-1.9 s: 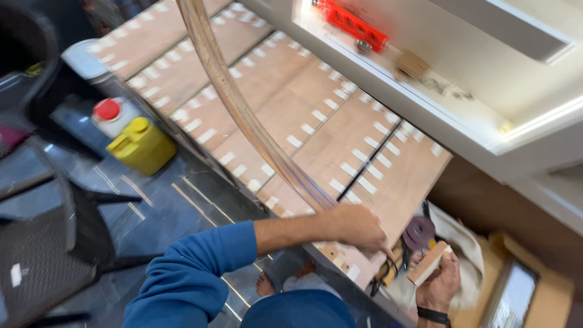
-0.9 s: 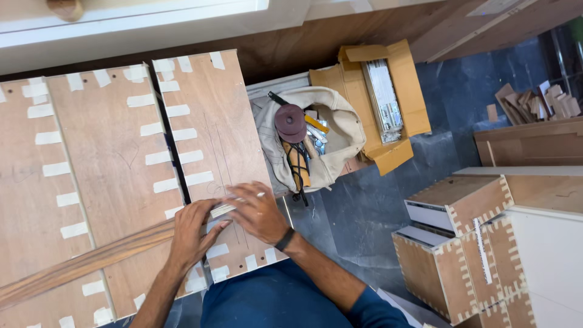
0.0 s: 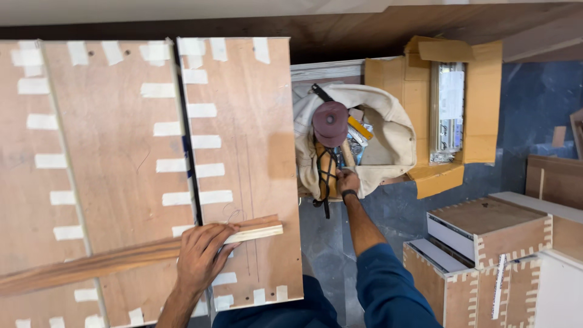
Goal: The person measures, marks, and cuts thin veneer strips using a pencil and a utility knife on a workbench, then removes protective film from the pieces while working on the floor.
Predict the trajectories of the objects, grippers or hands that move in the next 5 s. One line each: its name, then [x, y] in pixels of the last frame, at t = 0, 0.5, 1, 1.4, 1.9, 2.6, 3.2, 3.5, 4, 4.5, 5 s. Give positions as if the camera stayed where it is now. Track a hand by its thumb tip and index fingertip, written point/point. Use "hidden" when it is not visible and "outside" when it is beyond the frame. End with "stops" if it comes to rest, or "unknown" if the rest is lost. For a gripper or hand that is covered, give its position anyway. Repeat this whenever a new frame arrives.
long wood-grain veneer strip: [64, 272] [31, 289] [8, 305] [9, 288] [23, 278] [30, 278] [27, 279] [29, 278] [38, 273] stops
dark blue pencil: hidden [320, 222] [267, 230] [275, 224] [280, 225] [299, 264] [260, 259] stops
left hand: [236, 244]/[232, 228] [232, 241]/[231, 226] [232, 243]/[228, 228] [228, 238]/[228, 224] stops
right hand: [334, 164]/[338, 167] [307, 222]/[311, 208] [277, 230]/[265, 217] [279, 230]/[269, 211] [279, 228]/[270, 212] [285, 254]/[280, 249] [254, 258]/[248, 247] stops

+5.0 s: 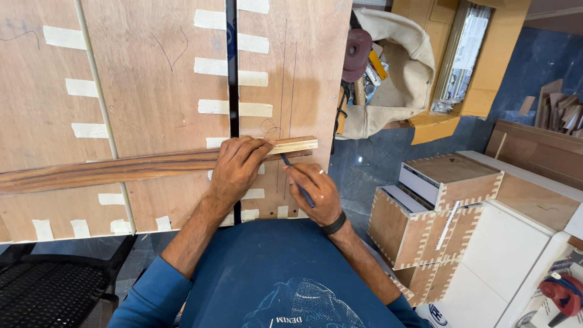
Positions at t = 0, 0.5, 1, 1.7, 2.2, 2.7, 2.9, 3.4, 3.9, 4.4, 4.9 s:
long wood-grain veneer strip: [77, 174] [69, 179] [61, 184] [71, 180] [71, 180] [71, 180] [71, 180] [56, 187] [97, 199] [119, 232] [109, 188]
small plywood block: [286, 145] [285, 147] [284, 148] [289, 161] [289, 156] [289, 155] [289, 155] [204, 183] [172, 202] [15, 223] outside
dark blue pencil: [298, 180] [297, 182] [306, 181] [329, 166] [326, 158] [327, 157] [328, 158] [290, 155] [361, 162] [364, 181] outside
left hand: [267, 157]/[271, 142] [263, 158]/[270, 144] [263, 158]/[269, 147] [271, 173]/[274, 161] [270, 167]/[274, 153] [273, 166]/[274, 154] [273, 168]/[274, 154] [182, 196]/[179, 186] [155, 219]/[146, 209] [5, 238]/outside outside
right hand: [292, 181]/[287, 168] [294, 185]/[289, 172] [298, 182]/[295, 172] [314, 173]/[320, 159] [316, 159]/[319, 150] [315, 159]/[319, 150] [317, 160]/[320, 151] [282, 169]/[285, 151] [349, 173]/[352, 158] [352, 178]/[352, 171] outside

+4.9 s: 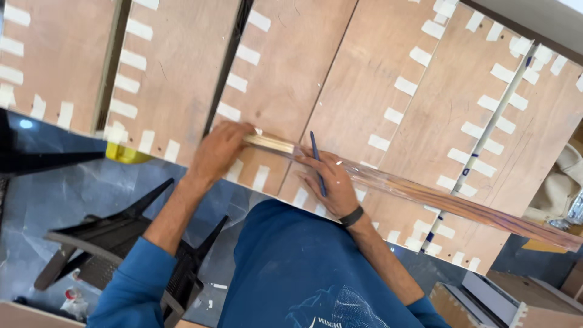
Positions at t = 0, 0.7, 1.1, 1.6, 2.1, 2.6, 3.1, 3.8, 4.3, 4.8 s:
long wood-grain veneer strip: [396, 187] [371, 165] [368, 161] [366, 163] [368, 165] [372, 172] [371, 173] [374, 178] stops
dark blue pencil: [318, 164] [299, 145] [298, 145] [298, 148] [298, 149] [299, 150] [298, 147] [266, 161] stops
left hand: [245, 144]/[252, 129] [241, 140]/[250, 126] [241, 144]/[250, 131] [241, 145]/[252, 132] [254, 139]/[251, 130] [255, 140]/[254, 126] [259, 137]/[254, 130] stops
right hand: [304, 174]/[303, 157] [283, 150]/[285, 137] [284, 151]/[285, 138] [284, 153]/[284, 141] [285, 153]/[285, 142] [284, 155]/[285, 146] [281, 157]/[284, 142] [261, 169]/[264, 162] [265, 170]/[266, 162] [260, 166]/[264, 159]

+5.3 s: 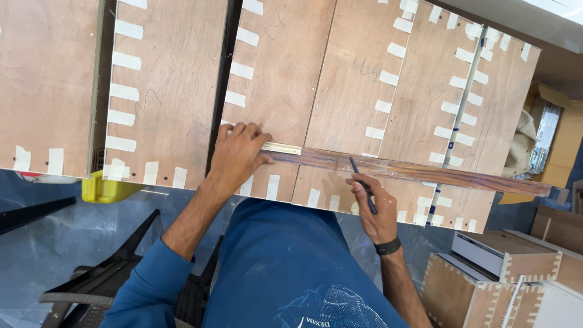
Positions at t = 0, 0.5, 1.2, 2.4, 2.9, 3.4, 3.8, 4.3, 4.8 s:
long wood-grain veneer strip: [387, 169] [389, 167] [404, 175] outside outside outside outside outside outside
small plywood block: [275, 147] [253, 113] [264, 106] hidden hidden hidden hidden hidden hidden
dark blue pencil: [363, 185] [387, 173] [383, 164] outside outside outside outside outside outside
left hand: [271, 160]/[269, 139] [246, 121]/[243, 108] [255, 114]/[251, 101] [400, 313]/[407, 297] outside outside outside outside outside
right hand: [355, 184]/[353, 175] [372, 179]/[378, 166] [376, 174]/[377, 159] outside outside outside outside outside outside

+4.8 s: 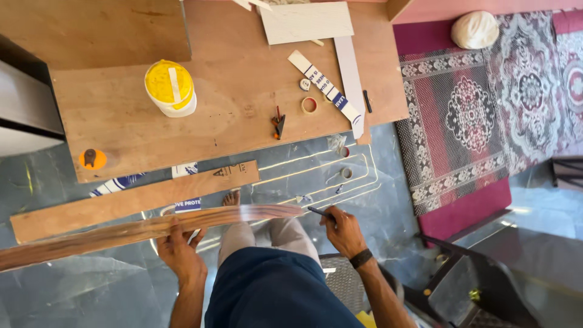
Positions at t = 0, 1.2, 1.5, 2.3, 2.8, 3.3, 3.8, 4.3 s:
long wood-grain veneer strip: [164, 226] [228, 153] [227, 142] [259, 118] [224, 136] [230, 138] stops
dark blue pencil: [322, 214] hidden hidden [297, 105] [268, 123] [278, 120] stops
long plywood plank: [137, 199] [137, 199] [137, 199] [137, 199] [137, 199] [137, 199] [137, 199] [157, 192]
dark hand tool with orange tip: [278, 123] [274, 78] stops
left hand: [173, 223]/[170, 214] [251, 151]/[238, 151] [237, 139]/[225, 142] [305, 131]/[296, 123] [257, 157]/[256, 154] [253, 191]/[249, 191] [266, 223]/[262, 225] [269, 221]/[263, 223]
right hand: [329, 218]/[325, 216] [277, 83]/[274, 75] [281, 128]/[276, 128] [297, 111]/[295, 110] [269, 127]/[266, 125] [279, 138]/[274, 134] [253, 172]/[246, 167] [246, 178]/[240, 168]

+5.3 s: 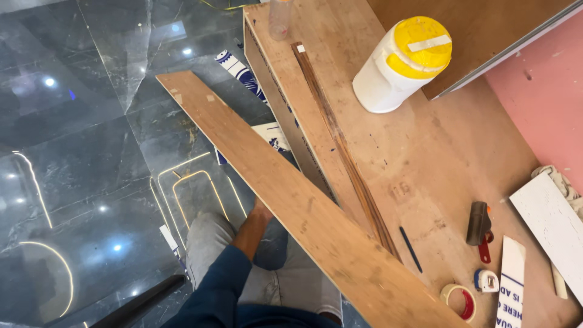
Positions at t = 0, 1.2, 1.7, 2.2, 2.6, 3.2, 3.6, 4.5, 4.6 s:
long plywood plank: [305, 214] hidden [408, 153] [271, 241] [250, 279] [239, 266] [302, 239] [300, 198] [295, 195]
white laminate strip with blue lettering: [511, 292] [511, 292] [511, 292] [503, 324] [486, 301] outside outside stops
right hand: [370, 274]/[368, 254] [353, 275]/[362, 232] outside/[475, 321] outside outside outside outside [406, 299]/[405, 299] [414, 296]/[414, 296]

